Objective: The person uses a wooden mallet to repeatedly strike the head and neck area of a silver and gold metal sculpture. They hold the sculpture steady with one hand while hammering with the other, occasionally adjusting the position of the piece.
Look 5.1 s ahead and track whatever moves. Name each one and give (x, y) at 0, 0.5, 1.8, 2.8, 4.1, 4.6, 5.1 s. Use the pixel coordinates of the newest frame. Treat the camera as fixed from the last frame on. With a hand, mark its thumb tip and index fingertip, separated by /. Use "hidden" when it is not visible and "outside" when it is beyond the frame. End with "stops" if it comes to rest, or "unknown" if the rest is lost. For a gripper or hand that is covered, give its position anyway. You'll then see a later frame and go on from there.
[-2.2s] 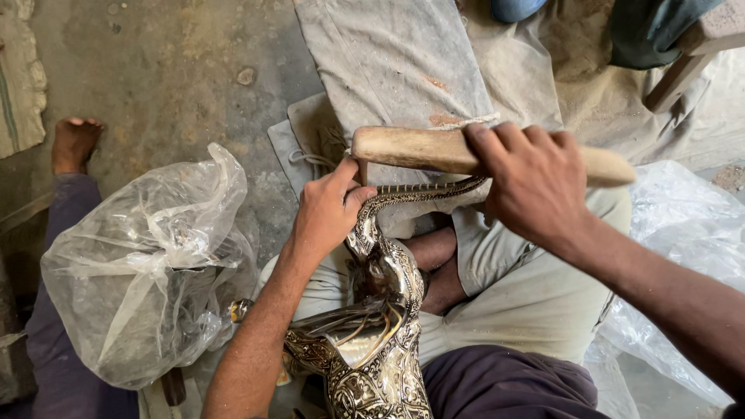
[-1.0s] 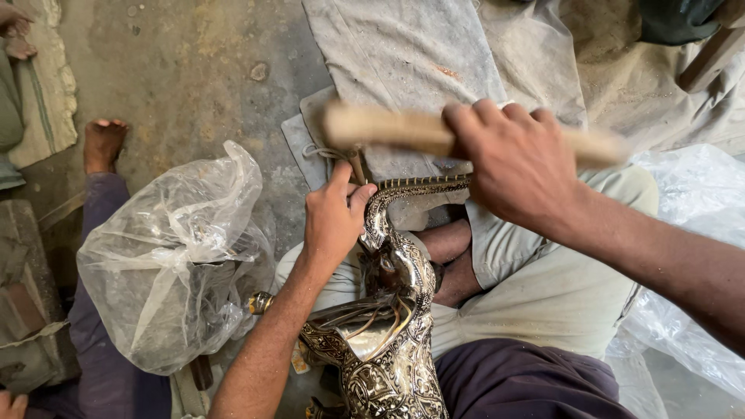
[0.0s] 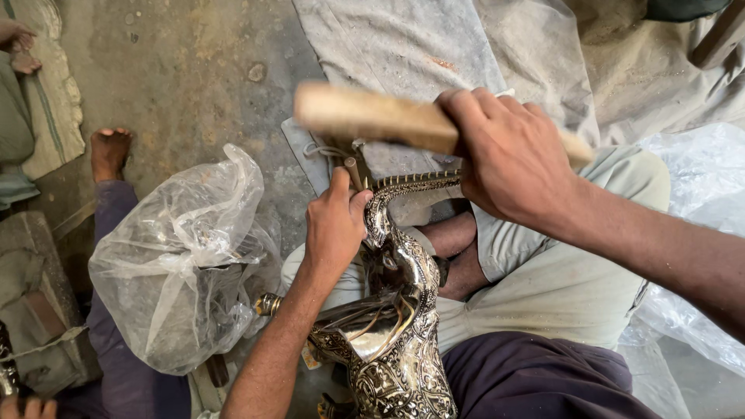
wooden mallet: (440, 128) (446, 123) (638, 154) (585, 118) (423, 128) (368, 155) (400, 157)
small metal chisel: (355, 177) (358, 180) (291, 244) (333, 213) (340, 224) (341, 229) (344, 229)
left hand: (370, 191)/(352, 181) (370, 196)/(350, 181) (314, 245)/(297, 235) (346, 218)/(327, 200) (350, 229)/(340, 224) (355, 238)/(342, 226) (359, 240)/(348, 234)
right hand: (471, 138)/(450, 104) (484, 144)/(469, 100) (611, 201)/(642, 174) (542, 187)/(575, 154) (403, 143)/(391, 129) (398, 159)/(384, 129) (370, 186)/(375, 144)

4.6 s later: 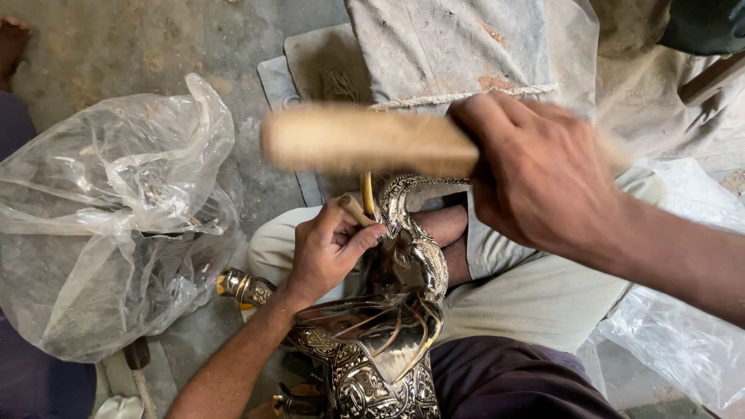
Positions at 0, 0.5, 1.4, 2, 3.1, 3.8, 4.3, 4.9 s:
wooden mallet: (442, 145) (487, 159) (482, 162) (559, 157) (537, 163) (536, 161) (463, 181) (448, 190)
left hand: (378, 231)/(363, 214) (377, 233)/(363, 223) (375, 210)/(362, 192) (375, 219)/(366, 203) (376, 221)/(366, 204) (380, 225)/(373, 213) stops
right hand: (481, 160)/(471, 121) (439, 183)/(457, 135) (514, 155)/(504, 119) (488, 159)/(484, 123) (473, 163)/(461, 134) (489, 171)/(482, 134) (482, 158)/(482, 125) (465, 157)/(465, 135)

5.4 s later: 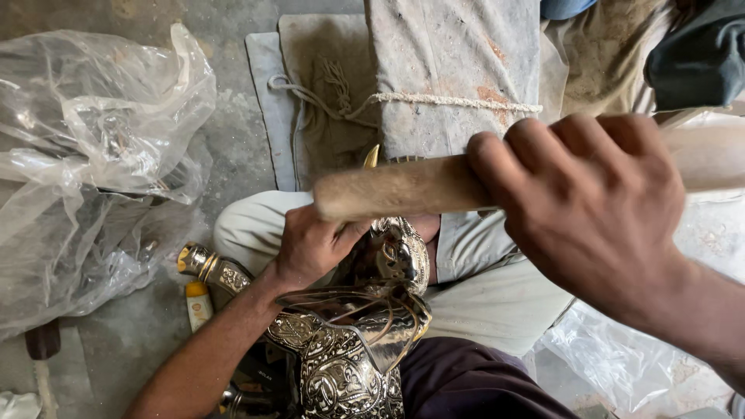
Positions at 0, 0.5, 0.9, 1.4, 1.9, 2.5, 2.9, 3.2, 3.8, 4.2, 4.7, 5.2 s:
wooden mallet: (541, 175) (453, 182) (486, 164) (495, 162) (444, 164) (493, 159) (451, 137) (508, 152) (438, 162) (453, 158) (494, 146) (428, 142)
right hand: (509, 166)/(510, 144) (494, 175)/(494, 130) (521, 152)/(508, 122) (476, 147)/(464, 124) (479, 163)/(466, 135) (497, 160)/(480, 137) (482, 143)/(479, 107) (495, 135)/(478, 126) (490, 163)/(463, 113) (494, 161)/(477, 109) (466, 143)/(467, 117) (475, 142)/(447, 103)

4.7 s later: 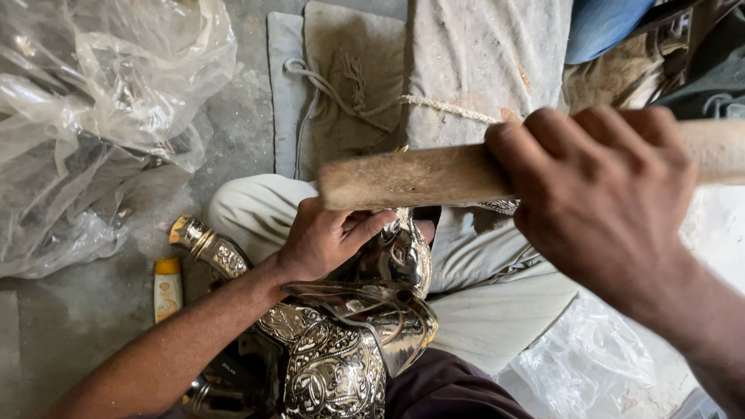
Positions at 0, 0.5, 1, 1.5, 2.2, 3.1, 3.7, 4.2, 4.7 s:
wooden mallet: (541, 166) (481, 150) (474, 126) (485, 113) (548, 175) (532, 180) (541, 183) (537, 177) (558, 188)
small metal chisel: hidden hidden (376, 195) (375, 199) (375, 162) (409, 173) (402, 177) (398, 172) (402, 182)
left hand: (389, 220)/(384, 203) (389, 215)/(378, 199) (391, 220)/(379, 208) (390, 220)/(378, 207) (389, 184)/(380, 161) (413, 190)/(411, 160) (397, 191)/(411, 161) (401, 192)/(400, 164) (405, 201)/(404, 170)
right hand: (512, 158)/(522, 134) (528, 159)/(513, 115) (507, 152)/(517, 117) (518, 154)/(533, 114) (523, 242)/(541, 222) (564, 212)/(575, 163) (557, 215)/(569, 164) (561, 204)/(569, 168) (559, 194)/(561, 165)

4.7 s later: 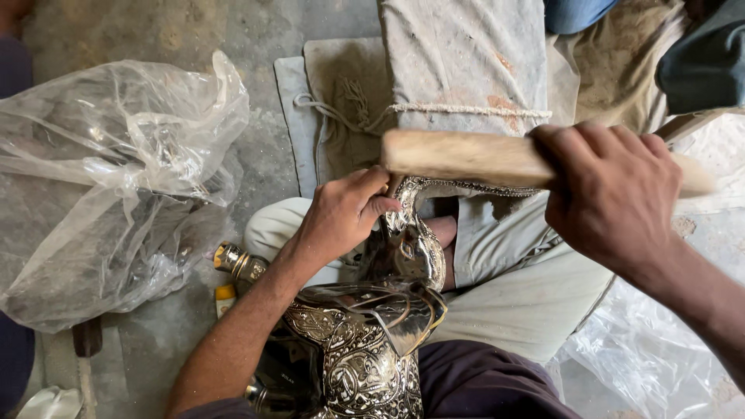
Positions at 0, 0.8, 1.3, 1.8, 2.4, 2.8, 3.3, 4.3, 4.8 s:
wooden mallet: (541, 162) (525, 146) (526, 148) (510, 174) (538, 162) (508, 174) (530, 149) (505, 184) (498, 168)
small metal chisel: (392, 186) (387, 182) (388, 193) (386, 206) (387, 195) (387, 202) (381, 195) (387, 200) (390, 202)
left hand: (398, 202)/(392, 175) (394, 202)/(386, 177) (389, 205)/(387, 188) (392, 214)/(390, 189) (395, 209)/(387, 190) (396, 213)/(391, 187) (391, 207)/(380, 194) (392, 214)/(390, 188) (400, 220)/(392, 197)
right hand: (543, 168)/(540, 139) (557, 173)/(564, 123) (540, 166)/(532, 137) (554, 178)/(536, 149) (546, 171)/(535, 141) (558, 177)/(538, 150) (539, 186)/(549, 132) (543, 200)/(544, 150) (545, 179)/(528, 146)

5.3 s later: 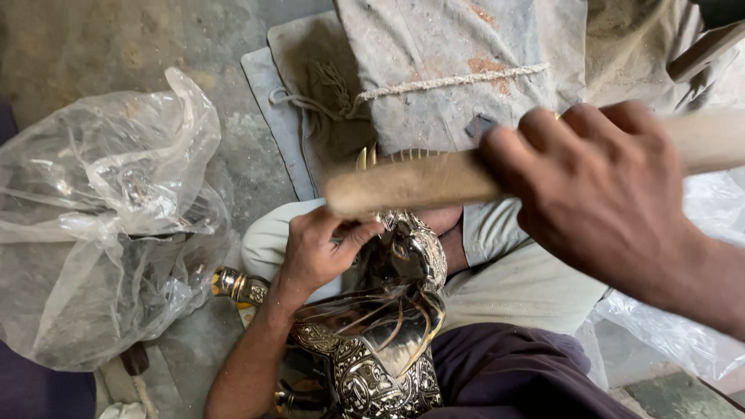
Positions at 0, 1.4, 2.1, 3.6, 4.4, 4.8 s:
wooden mallet: (547, 165) (480, 280) (480, 280) (597, 270) (560, 277) (564, 261)
small metal chisel: hidden outside hidden (413, 174) (504, 237) (501, 234)
silver and gold elephant sculpture: (378, 320) (381, 329) (384, 315) (400, 270) stops
left hand: (376, 225)/(363, 215) (228, 417)/(247, 412) (227, 345)/(242, 348) (433, 191)/(421, 169) (485, 233)/(519, 230) (477, 227)/(508, 227)
right hand: (527, 174)/(518, 137) (521, 118)/(524, 141) outside/(743, 110) (565, 316)/(594, 290) (505, 292)/(527, 289) (508, 280)/(524, 278)

